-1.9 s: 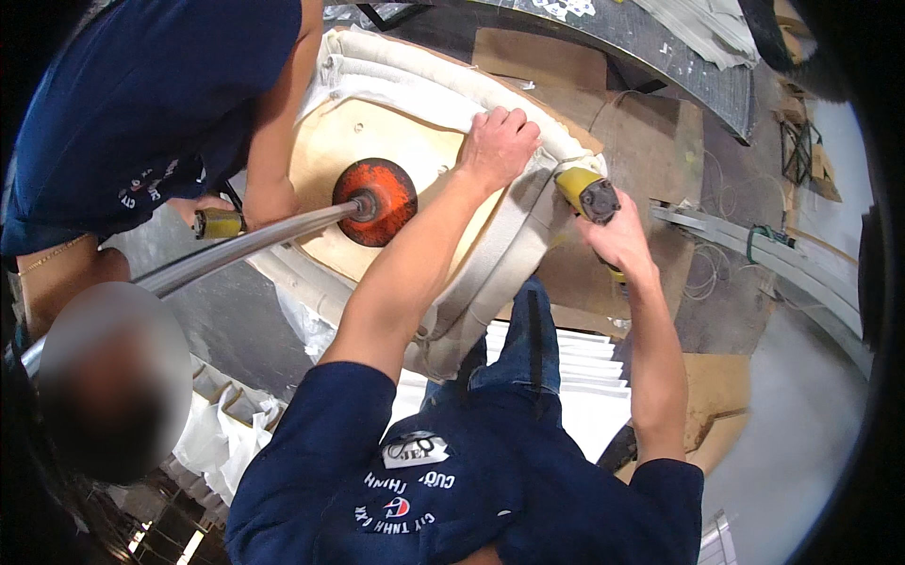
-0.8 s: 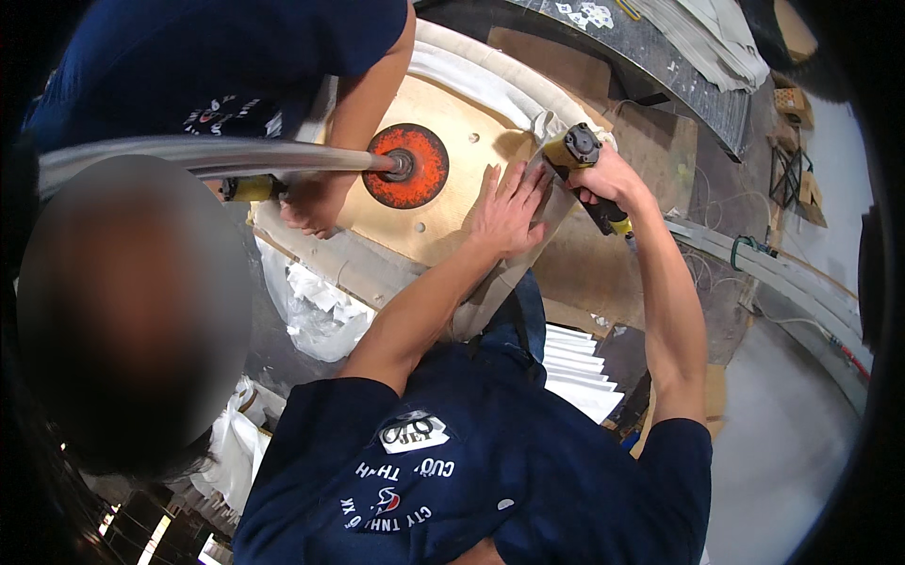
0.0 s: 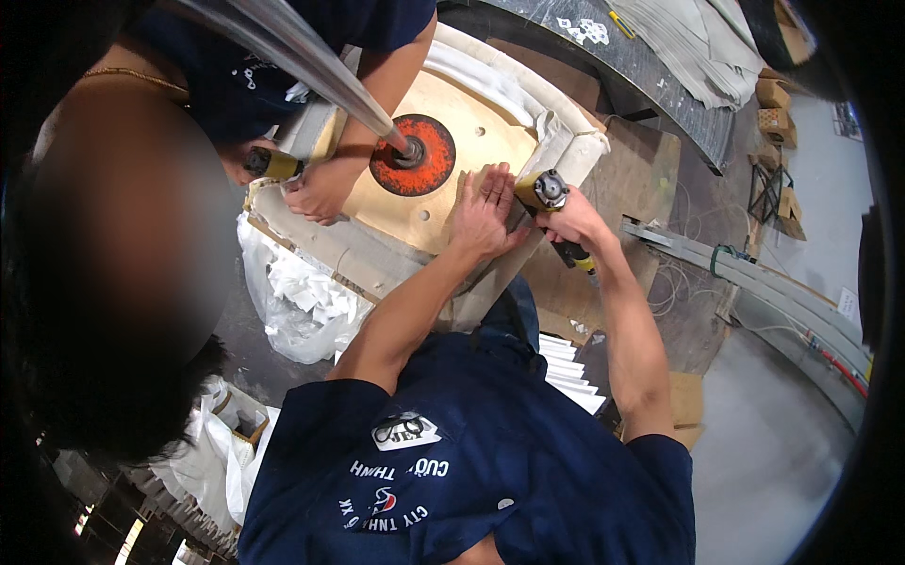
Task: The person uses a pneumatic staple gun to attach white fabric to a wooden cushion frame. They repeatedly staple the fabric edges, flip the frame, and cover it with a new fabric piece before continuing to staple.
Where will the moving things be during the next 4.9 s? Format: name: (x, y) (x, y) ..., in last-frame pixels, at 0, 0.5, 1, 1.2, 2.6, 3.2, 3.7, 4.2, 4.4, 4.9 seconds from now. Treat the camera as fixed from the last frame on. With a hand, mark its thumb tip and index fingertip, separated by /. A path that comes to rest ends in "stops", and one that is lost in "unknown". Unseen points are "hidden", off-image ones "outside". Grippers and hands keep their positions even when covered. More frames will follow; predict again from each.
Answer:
yellow and black pneumatic staple gun: (547, 196) (520, 232) (531, 240) (523, 234) (522, 256) (520, 278) (548, 282) (674, 307) (677, 306) (680, 230)
left hand: (525, 229)/(509, 172) (506, 246)/(489, 185) (503, 288)/(498, 237) (507, 286)/(496, 236) (514, 298)/(509, 258) (496, 311)/(507, 285) (488, 277)/(494, 261) (603, 285)/(602, 274) (590, 243)/(588, 241) (597, 151)/(591, 153)
right hand: (540, 218)/(539, 209) (508, 254)/(509, 227) (524, 257)/(522, 237) (520, 249)/(520, 226) (533, 272)/(515, 244) (528, 284)/(512, 255) (540, 290)/(524, 248) (663, 315)/(669, 298) (664, 316)/(675, 303) (661, 239)/(665, 233)

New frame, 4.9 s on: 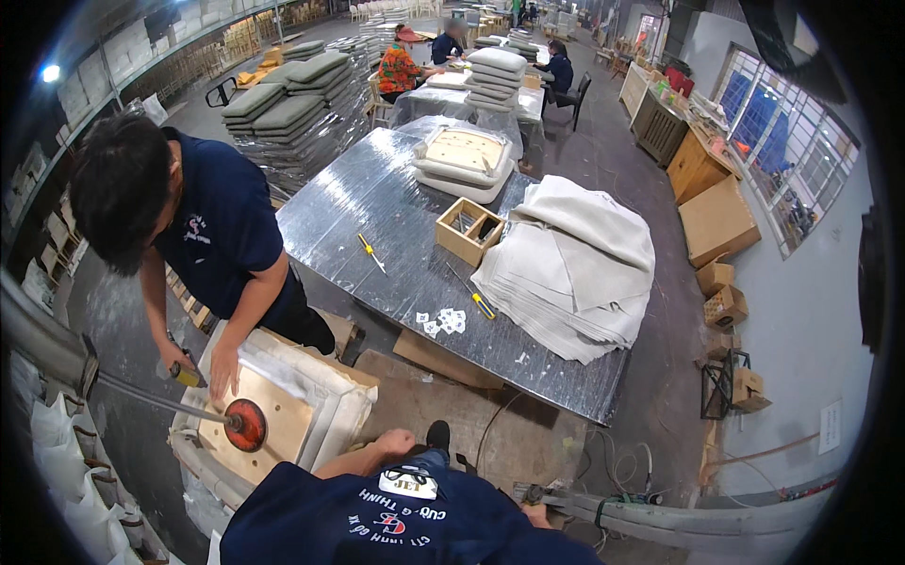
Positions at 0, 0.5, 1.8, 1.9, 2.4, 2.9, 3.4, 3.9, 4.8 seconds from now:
yellow and black pneumatic staple gun: (533, 496) (512, 379) (471, 314) stops
yellow-handled screwdriver: (479, 302) (479, 302) (465, 305) (465, 308) (470, 303) (511, 304) (528, 314) (480, 301) hidden
left hand: (413, 440)/(413, 441) (399, 405)/(399, 406) (439, 435)/(433, 439) (435, 424)/(430, 427) (433, 426)/(427, 428) (405, 271)/(414, 275) (377, 275)/(386, 279) (436, 391)/(434, 386) (495, 298)/(495, 282)
right hand: (515, 507)/(527, 499) (507, 401)/(511, 386) (470, 329)/(462, 321) (469, 331)/(462, 322) (471, 323)/(466, 318) (514, 329)/(507, 320) (535, 334)/(528, 327) (484, 312)/(478, 305) (495, 303)/(490, 305)

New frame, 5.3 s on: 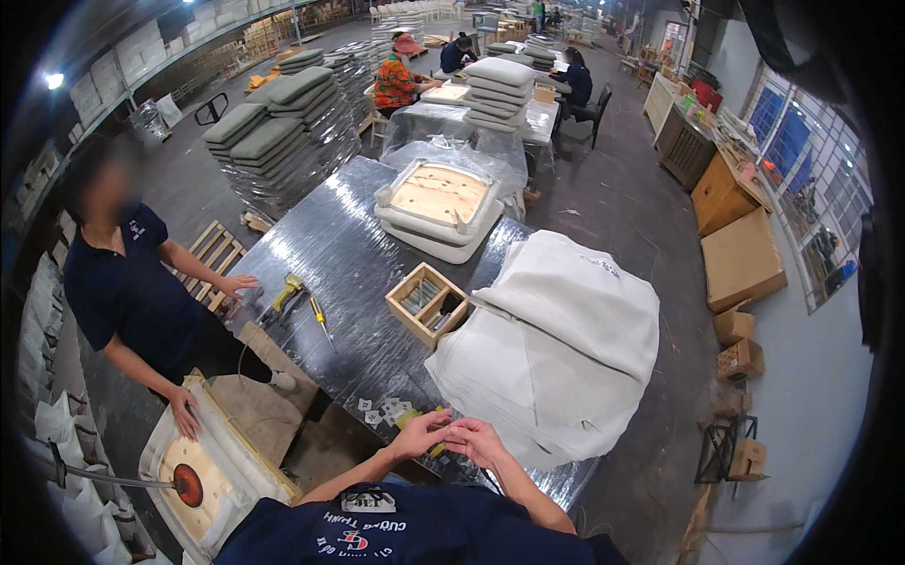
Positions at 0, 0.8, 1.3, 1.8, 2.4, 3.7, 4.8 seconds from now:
white fabric sheet: (534, 374) (534, 374) (534, 374) (534, 374) (534, 374) (480, 423) (430, 405)
left hand: (448, 429)/(450, 411) (443, 409)/(448, 406) (432, 417)/(438, 415) (421, 404)/(427, 399) (379, 447)/(385, 442) (425, 489)/(431, 494) (280, 476)/(304, 470)
right hand: (454, 427)/(451, 424) (527, 413)/(525, 413) (704, 360)/(706, 355) (773, 51)/(787, 44) (558, 382)/(566, 369) (428, 513)/(416, 483) (387, 389)/(399, 363)

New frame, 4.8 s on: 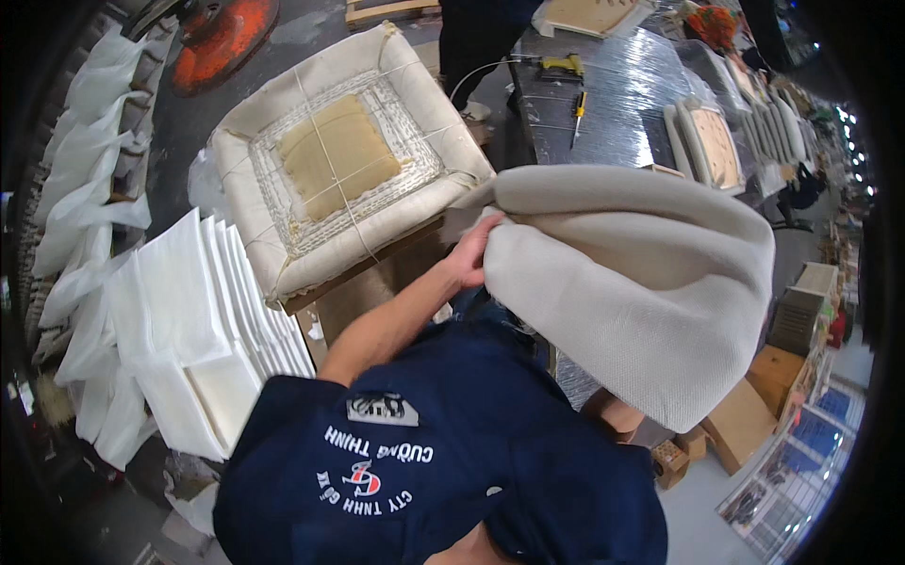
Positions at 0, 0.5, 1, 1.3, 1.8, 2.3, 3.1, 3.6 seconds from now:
white fabric sheet: (636, 282) (561, 164) (317, 135) (323, 140) (364, 124) outside (311, 87) (334, 137)
left hand: (496, 216)/(520, 231) (466, 29)/(482, 33) (202, 175)/(215, 170) (229, 185)/(230, 190) (231, 157)/(229, 160) (169, 93)/(185, 88) (181, 115)/(190, 120) (223, 204)/(234, 206)
right hand: (699, 274)/(699, 259) (639, 269)/(630, 247) (421, 135)/(423, 130) (449, 129)/(446, 127) (448, 145)/(443, 142) outside (499, 28)/(495, 35) (515, 130)/(513, 138)

